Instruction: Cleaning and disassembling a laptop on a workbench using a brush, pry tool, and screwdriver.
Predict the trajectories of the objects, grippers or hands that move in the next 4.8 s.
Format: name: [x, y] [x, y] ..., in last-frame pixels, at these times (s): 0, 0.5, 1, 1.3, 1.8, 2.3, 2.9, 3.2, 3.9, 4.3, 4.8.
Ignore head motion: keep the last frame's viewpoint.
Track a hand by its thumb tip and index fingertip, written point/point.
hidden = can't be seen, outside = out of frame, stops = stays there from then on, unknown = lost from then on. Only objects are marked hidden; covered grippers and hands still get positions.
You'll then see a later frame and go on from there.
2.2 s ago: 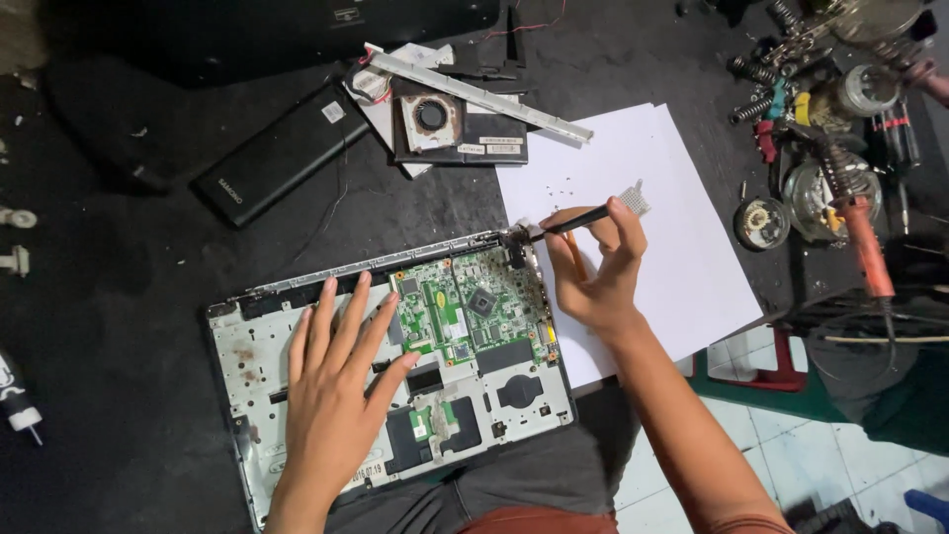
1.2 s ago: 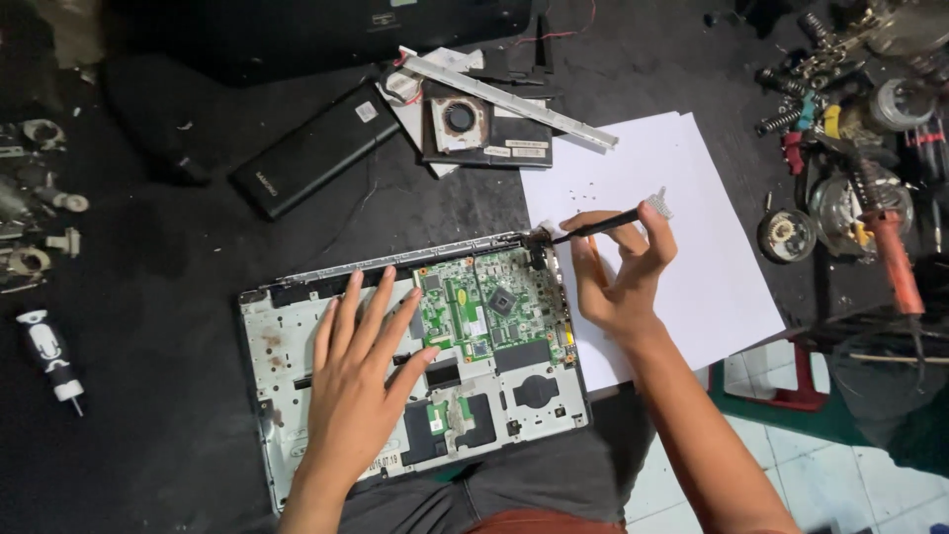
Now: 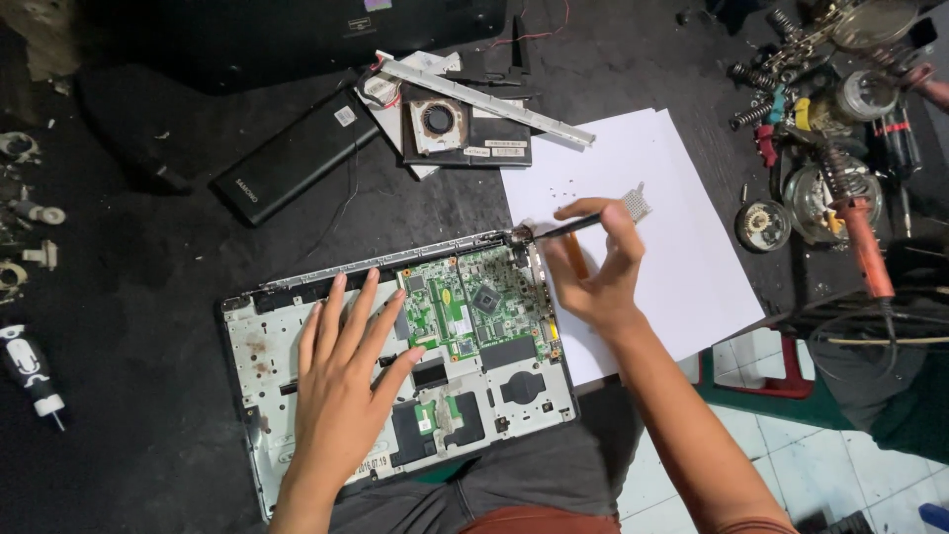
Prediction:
black precision screwdriver: [571, 227] [624, 199] [661, 187] [703, 190] [705, 187] [718, 199] [662, 312] [646, 304] stops
orange-handled brush: [575, 258] [575, 258] [575, 258] [575, 258] [575, 258] [575, 258] [575, 258] [581, 276] [487, 318] [484, 273] [511, 269]
left hand: [418, 355]/[403, 289] [416, 344]/[421, 301] [580, 239]/[571, 234] [568, 199]/[562, 194] [452, 314]/[453, 286] [423, 365]/[392, 309] [426, 365]/[398, 312] [427, 367]/[397, 314] [427, 365]/[395, 304] stops
right hand: [558, 237]/[610, 208] [599, 207]/[687, 160] [635, 197]/[726, 156] [669, 188]/[778, 172] [676, 186]/[776, 168] [685, 196]/[813, 174] [638, 311]/[666, 288] [591, 313]/[615, 321] [489, 340]/[486, 348] [470, 322]/[457, 320] [490, 308]/[489, 311]

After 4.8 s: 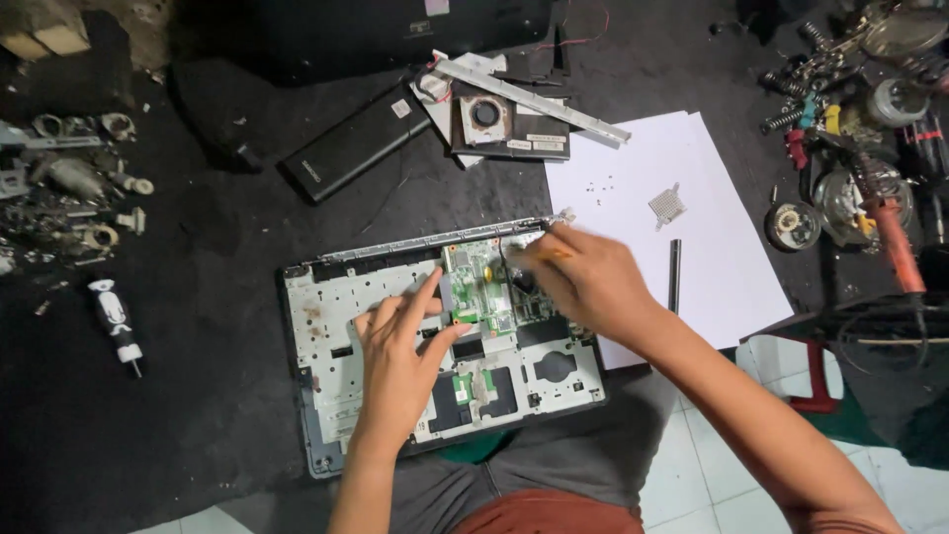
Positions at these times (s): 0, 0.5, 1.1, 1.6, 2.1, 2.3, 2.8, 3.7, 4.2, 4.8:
orange-handled brush: [546, 255] [547, 261] [564, 319] [607, 332] [531, 321] [554, 267] [470, 256] [554, 350] [538, 316] [557, 83]
green laptop motherboard: [492, 283] [492, 283] [492, 283] [492, 283] [492, 283] [492, 283] [492, 283] [509, 281] [505, 268] [501, 124]
left hand: [466, 329]/[437, 274] [467, 327]/[436, 270] [466, 334]/[438, 274] [467, 327]/[444, 278] [468, 326]/[444, 276] [466, 329]/[440, 274] [464, 329]/[412, 262] [459, 332]/[449, 289] [447, 325]/[406, 270] [444, 320]/[431, 280]
right hand: [530, 283]/[527, 287] [531, 279]/[532, 280] [553, 323]/[559, 329] [583, 320]/[592, 328] [522, 314]/[524, 324] [535, 276]/[536, 290] [459, 265]/[461, 269] [565, 320]/[551, 303] [583, 295]/[556, 273] [550, 108]/[586, 113]

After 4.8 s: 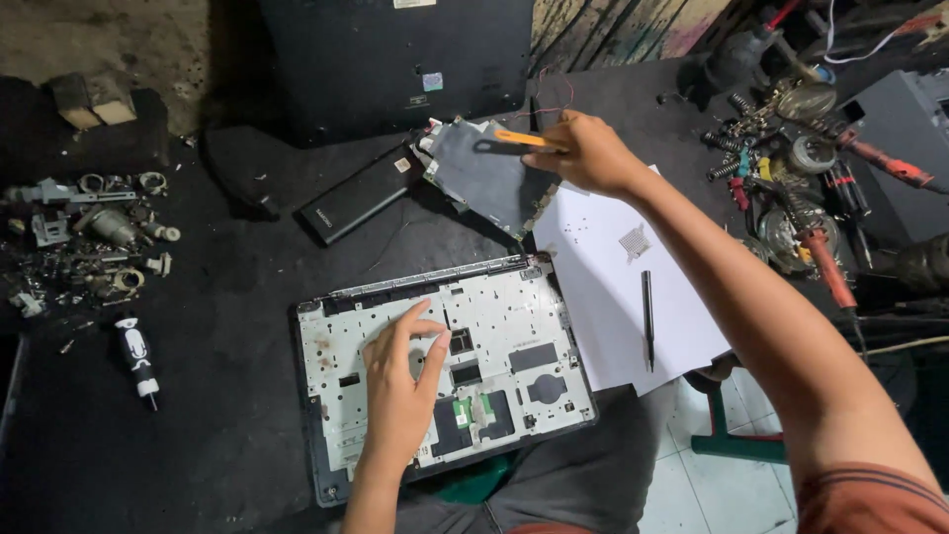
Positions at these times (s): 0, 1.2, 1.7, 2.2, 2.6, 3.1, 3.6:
black precision screwdriver: [648, 319] [648, 319] [631, 278] [593, 208] [577, 214] [565, 231] [572, 231]
orange-handled brush: [534, 142] [673, 269] [666, 266] stops
left hand: [444, 341]/[431, 307] [442, 362]/[443, 336] [426, 394]/[409, 336] stops
right hand: [528, 162]/[559, 166] [668, 291]/[693, 305] [636, 294]/[626, 302] [578, 226]/[624, 182] [566, 235]/[603, 196] [555, 250]/[584, 219] [556, 246]/[598, 216]

